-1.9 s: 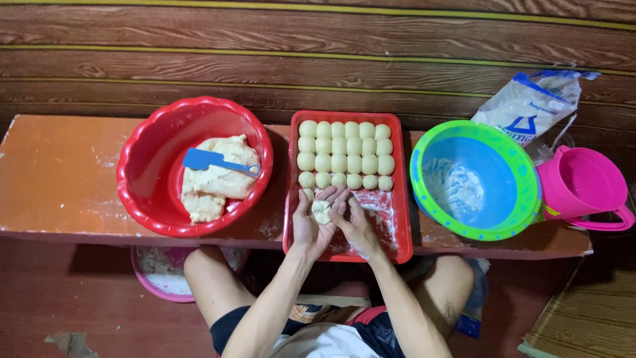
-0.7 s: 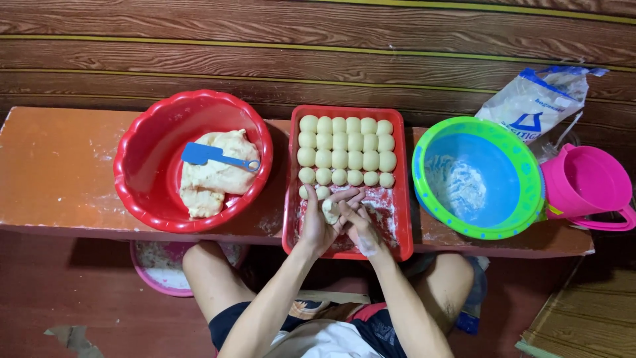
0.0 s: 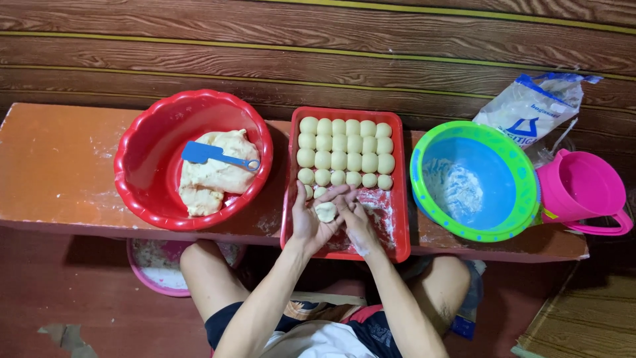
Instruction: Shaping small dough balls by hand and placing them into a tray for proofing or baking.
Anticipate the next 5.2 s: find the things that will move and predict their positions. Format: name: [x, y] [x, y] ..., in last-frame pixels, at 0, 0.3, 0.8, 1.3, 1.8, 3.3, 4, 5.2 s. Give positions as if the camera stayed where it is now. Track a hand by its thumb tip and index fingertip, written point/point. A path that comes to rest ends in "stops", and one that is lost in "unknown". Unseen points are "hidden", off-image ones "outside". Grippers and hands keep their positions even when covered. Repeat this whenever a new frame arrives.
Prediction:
left hand: [294, 179]/[345, 184] [296, 178]/[347, 185] [295, 184]/[351, 186] [303, 174]/[344, 174] [336, 215]/[361, 199] [329, 207]/[355, 196] [320, 213]/[354, 194] [315, 216]/[353, 193]
right hand: [341, 196]/[337, 201] [320, 216]/[331, 196] [324, 216]/[329, 199] [321, 205]/[345, 181] [348, 256]/[350, 203] [352, 203]/[350, 156] [348, 231]/[343, 176] [345, 227]/[350, 176]

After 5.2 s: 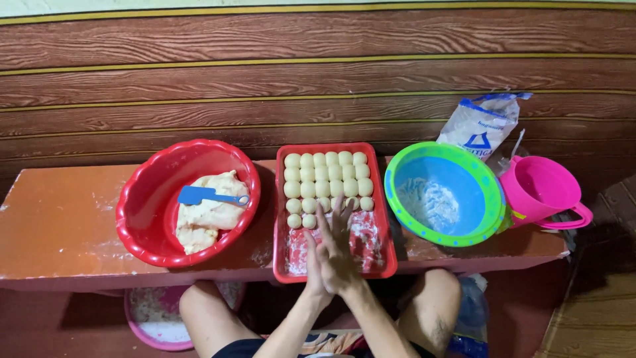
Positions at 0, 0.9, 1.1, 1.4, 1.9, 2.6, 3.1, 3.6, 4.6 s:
small piece of pale dough: hidden hidden [324, 248] [326, 264] hidden hidden [311, 264] hidden hidden
left hand: [300, 235]/[332, 212] [281, 236]/[307, 205] [273, 235]/[312, 201] [282, 249]/[315, 209] [281, 243]/[316, 204] [291, 242]/[324, 226] [263, 241]/[303, 207] [278, 234]/[312, 203] [281, 227]/[323, 199]
right hand: [324, 237]/[325, 195] [324, 238]/[325, 191] [325, 245]/[323, 193] [324, 243]/[319, 197] [318, 262]/[313, 212] [312, 274]/[304, 218] [312, 249]/[305, 203] [315, 239]/[312, 189] [314, 241]/[314, 191]

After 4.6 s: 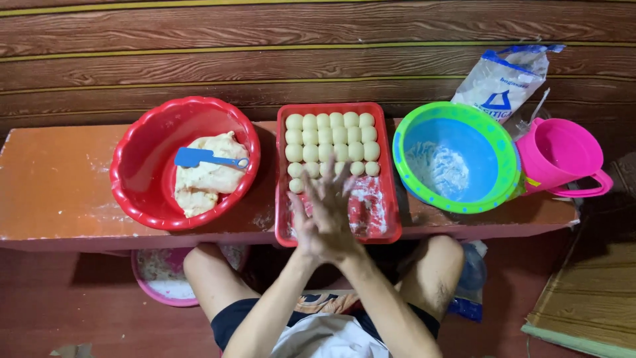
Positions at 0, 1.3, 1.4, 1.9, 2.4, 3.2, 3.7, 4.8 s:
left hand: [282, 196]/[328, 166] [274, 196]/[321, 168] [270, 194]/[315, 164] [285, 228]/[305, 190] [264, 194]/[314, 168] [262, 188]/[306, 158] [266, 196]/[328, 183] [262, 216]/[291, 168]
right hand: [317, 211]/[319, 158] [299, 217]/[304, 167] [309, 212]/[316, 157] [306, 218]/[309, 161] [307, 217]/[311, 164] [287, 242]/[285, 186] [303, 224]/[308, 168] [303, 218]/[308, 164]

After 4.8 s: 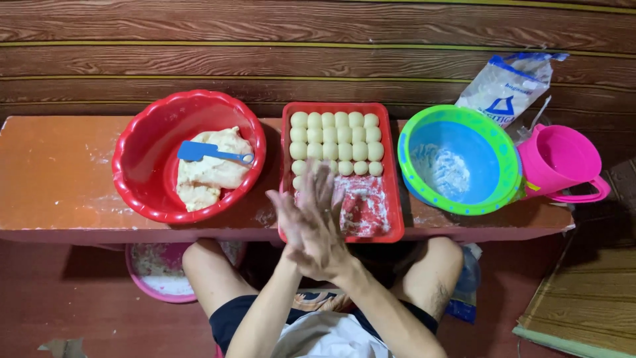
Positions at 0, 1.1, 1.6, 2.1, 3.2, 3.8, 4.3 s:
left hand: [265, 212]/[296, 165] [281, 196]/[332, 170] [261, 192]/[314, 162] [270, 194]/[311, 171] [265, 194]/[321, 159] [274, 194]/[321, 170] [278, 219]/[307, 176]
right hand: [307, 215]/[313, 162] [302, 216]/[308, 162] [298, 232]/[301, 175] [295, 229]/[297, 173] [300, 227]/[306, 171] [298, 223]/[302, 167] [296, 232]/[305, 172]

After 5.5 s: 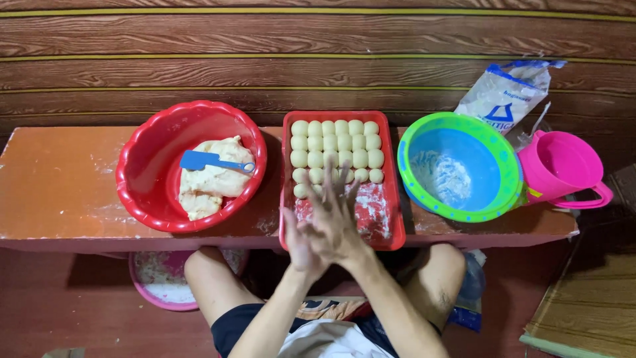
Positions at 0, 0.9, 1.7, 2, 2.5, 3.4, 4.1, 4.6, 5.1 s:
left hand: [255, 203]/[311, 170] [268, 208]/[300, 169] [284, 207]/[322, 182] [279, 209]/[320, 173] [256, 197]/[304, 175] [282, 195]/[317, 178] [278, 206]/[319, 173] [257, 201]/[305, 170] [249, 201]/[301, 169]
right hand: [290, 232]/[294, 178] [302, 224]/[309, 170] [295, 226]/[302, 172] [303, 217]/[310, 168] [302, 220]/[310, 170] [306, 218]/[310, 165] [302, 224]/[307, 172] [294, 238]/[298, 185] [287, 243]/[289, 186]

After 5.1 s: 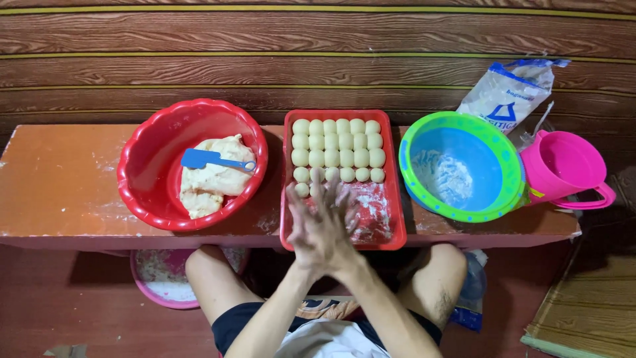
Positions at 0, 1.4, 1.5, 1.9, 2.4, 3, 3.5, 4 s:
left hand: [250, 202]/[302, 170] [278, 221]/[306, 180] [265, 208]/[308, 174] [252, 218]/[298, 173] [266, 204]/[326, 180] [260, 195]/[312, 163] [275, 205]/[320, 177] [261, 205]/[303, 171]
right hand: [287, 244]/[290, 187] [292, 239]/[300, 184] [296, 237]/[304, 181] [288, 253]/[296, 192] [286, 244]/[293, 185] [280, 262]/[279, 200] [293, 238]/[298, 180] [296, 233]/[299, 180]

